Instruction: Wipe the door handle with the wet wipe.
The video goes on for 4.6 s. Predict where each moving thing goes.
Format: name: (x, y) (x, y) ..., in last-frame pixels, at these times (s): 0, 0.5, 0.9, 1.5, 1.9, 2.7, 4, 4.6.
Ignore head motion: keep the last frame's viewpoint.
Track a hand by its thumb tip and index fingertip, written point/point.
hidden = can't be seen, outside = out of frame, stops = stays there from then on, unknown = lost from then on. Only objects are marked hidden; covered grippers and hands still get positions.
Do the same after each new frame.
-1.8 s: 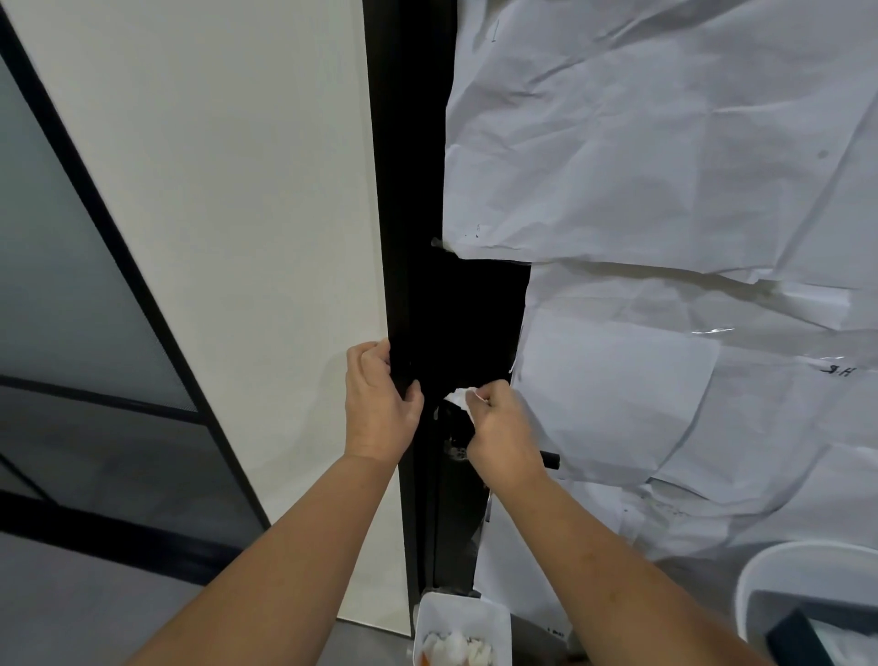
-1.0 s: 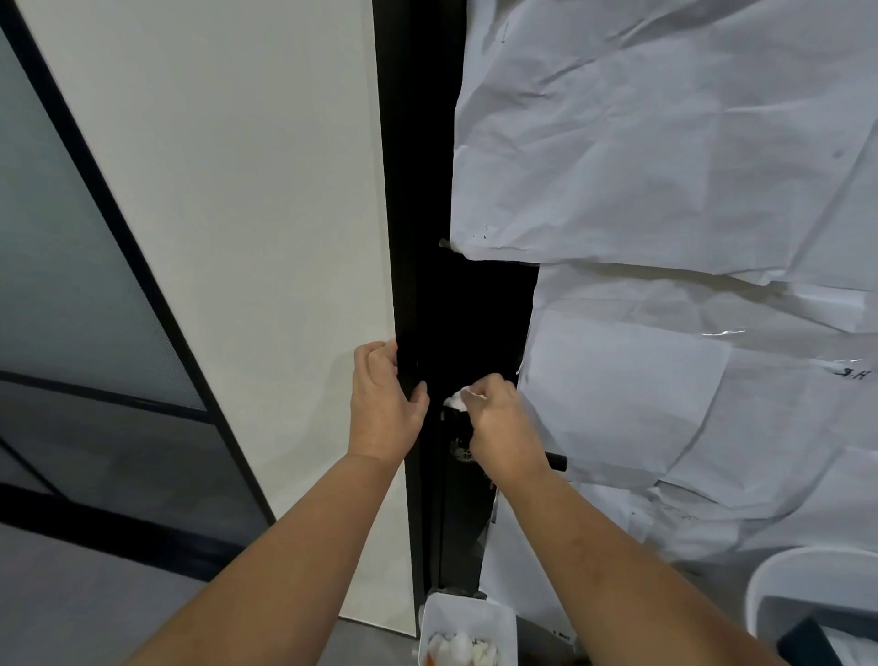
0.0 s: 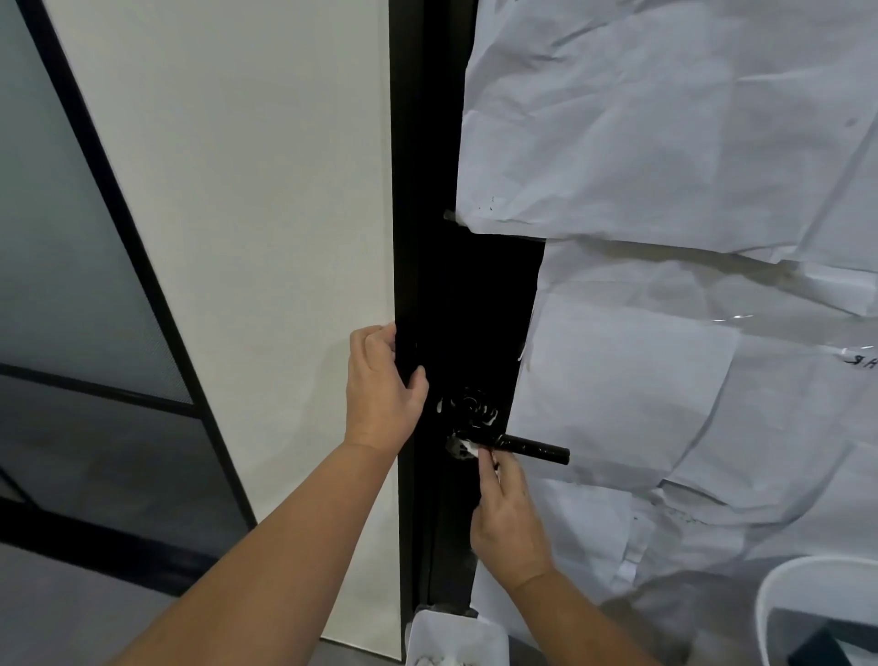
white wet wipe: (471, 448) (493, 409) (488, 425) (453, 453) (481, 469) (446, 428) (475, 405) (503, 391)
right hand: (490, 502)/(482, 448) (472, 462)/(481, 412) (475, 482)/(473, 429) (469, 483)/(455, 443) (484, 470)/(488, 462) (448, 433)/(443, 421) (494, 404)/(479, 392) (518, 391)/(509, 386)

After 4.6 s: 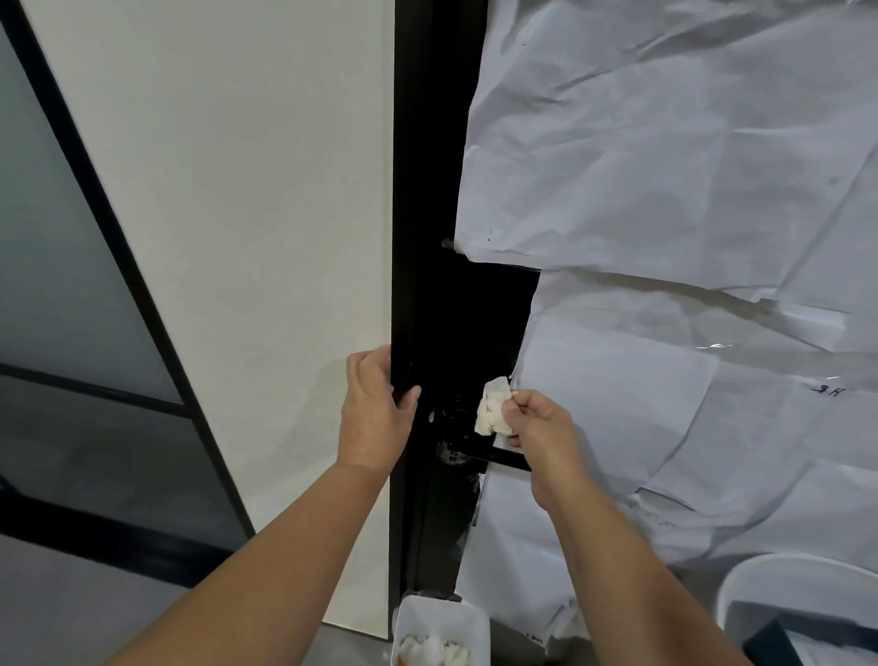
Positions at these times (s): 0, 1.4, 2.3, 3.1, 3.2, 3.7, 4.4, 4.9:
white wet wipe: (494, 408) (434, 433) (439, 429) (470, 433) (471, 435) (444, 417) (437, 383) (448, 390)
left hand: (415, 387)/(398, 350) (421, 408)/(423, 411) (430, 427)/(440, 429) (456, 423)/(456, 431) (458, 425)/(459, 432) (445, 412)/(450, 414) (434, 378)/(442, 388) (431, 441)/(437, 406)
right hand: (508, 408)/(500, 404) (476, 421)/(473, 425) (493, 432)/(478, 426) (491, 437)/(479, 426) stops

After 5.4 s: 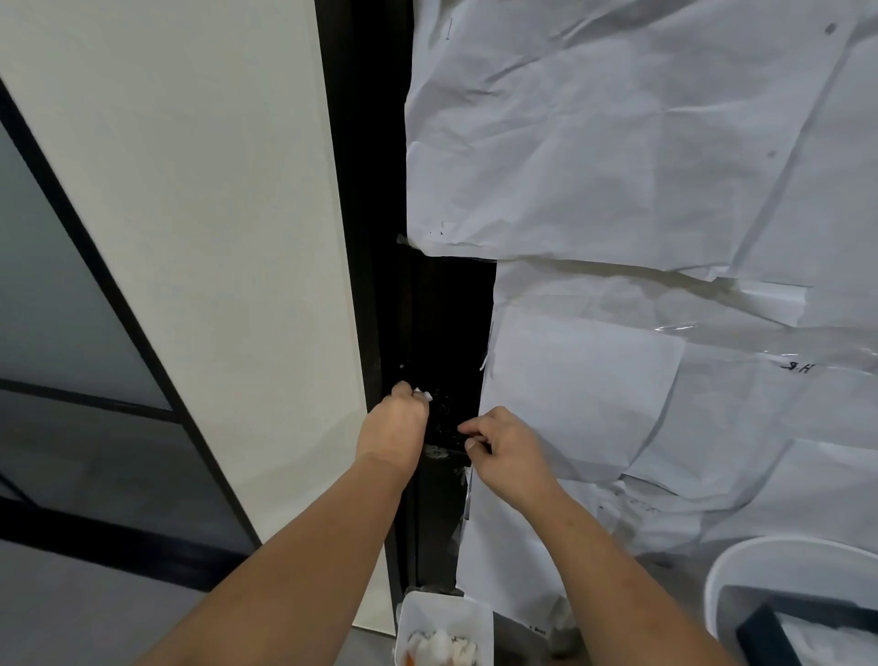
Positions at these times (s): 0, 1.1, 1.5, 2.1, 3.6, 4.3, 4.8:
white wet wipe: (423, 395) (415, 421) (420, 400) (426, 395) (417, 390) (408, 453) (431, 398)
left hand: (407, 410)/(411, 385) (418, 416)/(418, 417) (418, 405)/(414, 404) (414, 399)/(415, 401) (411, 431)/(414, 412) (393, 442)/(399, 440) (417, 395)/(419, 394)

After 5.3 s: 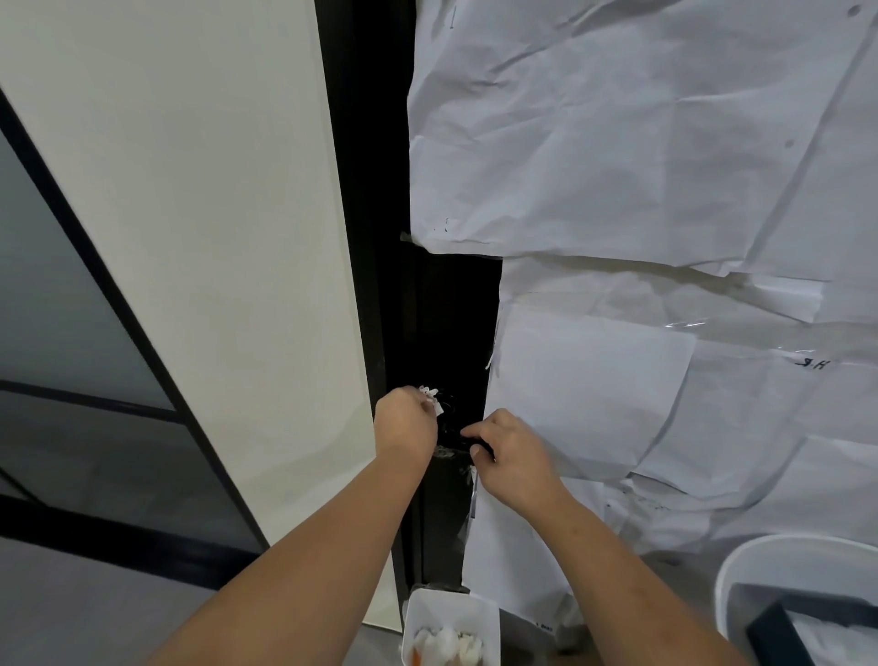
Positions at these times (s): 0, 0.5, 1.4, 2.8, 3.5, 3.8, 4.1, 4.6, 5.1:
white wet wipe: (431, 400) (434, 419) (437, 363) (433, 426) (454, 428) (458, 427) (456, 428) (443, 427) (453, 428)
left hand: (421, 397)/(423, 409) (430, 411)/(431, 413) (427, 368)/(429, 368) (430, 439)/(428, 429) (455, 432)/(437, 417) (455, 443)/(461, 436) (454, 437)/(455, 427) (438, 438)/(437, 421) (454, 433)/(455, 429)

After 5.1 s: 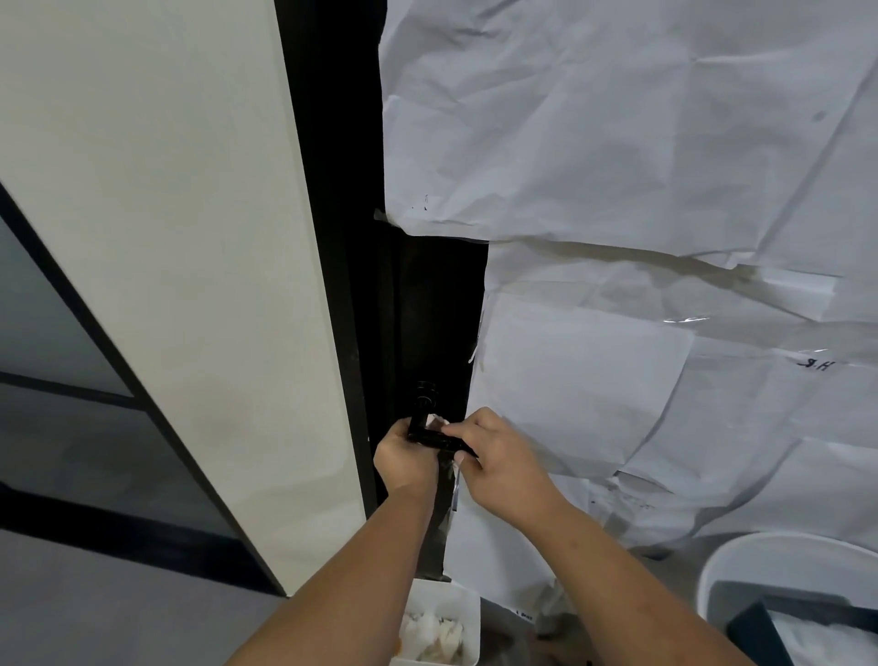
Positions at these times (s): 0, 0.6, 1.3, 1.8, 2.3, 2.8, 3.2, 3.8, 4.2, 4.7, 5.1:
white wet wipe: (434, 423) (385, 415) (434, 391) (420, 391) (406, 413) (429, 405) (417, 403) (436, 410) (449, 388) (449, 400) (454, 400)
left hand: (434, 428)/(436, 424) (375, 412)/(380, 402) (425, 399)/(429, 395) (423, 395)/(420, 394) (400, 414)/(407, 430) (407, 405)/(426, 393) (369, 378)/(340, 377) stops
right hand: (458, 448)/(440, 420) (455, 445)/(441, 420) (461, 450)/(443, 425) (461, 443)/(449, 423) (463, 443)/(451, 424) (428, 414)/(436, 396) (438, 424)/(416, 397) (451, 417)/(438, 415) (473, 420)/(451, 397) (470, 422)/(456, 416) (482, 436)/(462, 414)

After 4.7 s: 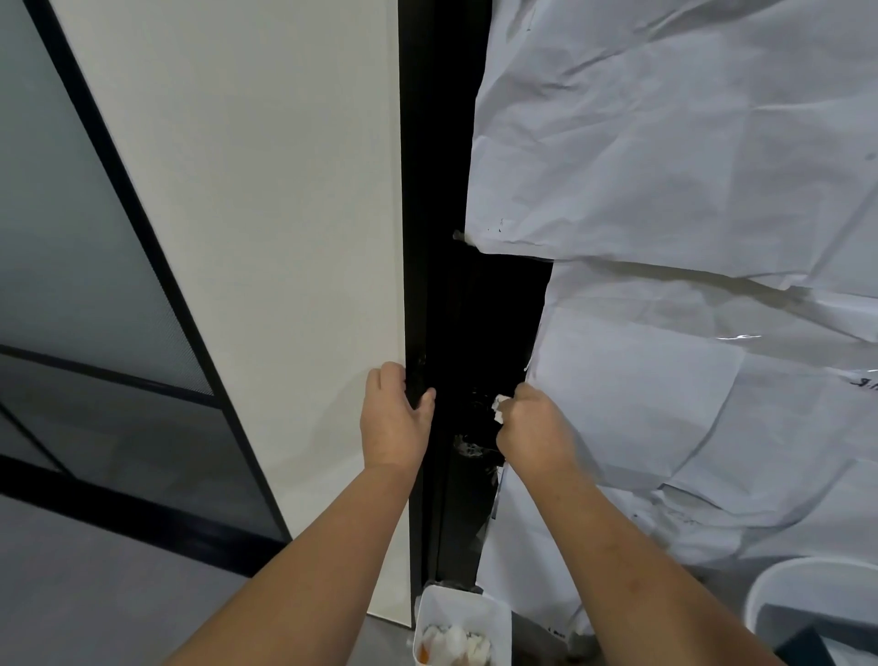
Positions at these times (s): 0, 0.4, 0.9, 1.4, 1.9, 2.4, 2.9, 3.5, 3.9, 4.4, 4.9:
white wet wipe: (501, 406) (505, 407) (483, 392) (466, 317) (457, 305) (458, 324) (456, 363) (424, 373) (416, 429) (423, 450) (423, 437)
left hand: (429, 387)/(410, 382) (429, 387)/(409, 383) (433, 392)/(407, 384) (415, 407)/(410, 389) (410, 394)/(405, 389) (412, 396)/(406, 390) (412, 397)/(407, 390) (384, 409)/(406, 387) (410, 386)/(410, 386) stops
right hand: (520, 427)/(506, 422) (532, 442)/(512, 420) (495, 407)/(480, 390) (473, 332)/(466, 304) (453, 306)/(456, 296) (457, 325)/(459, 310) (461, 368)/(455, 343) (442, 394)/(418, 372) (441, 465)/(429, 447) (418, 461)/(427, 442) (419, 443)/(431, 423)

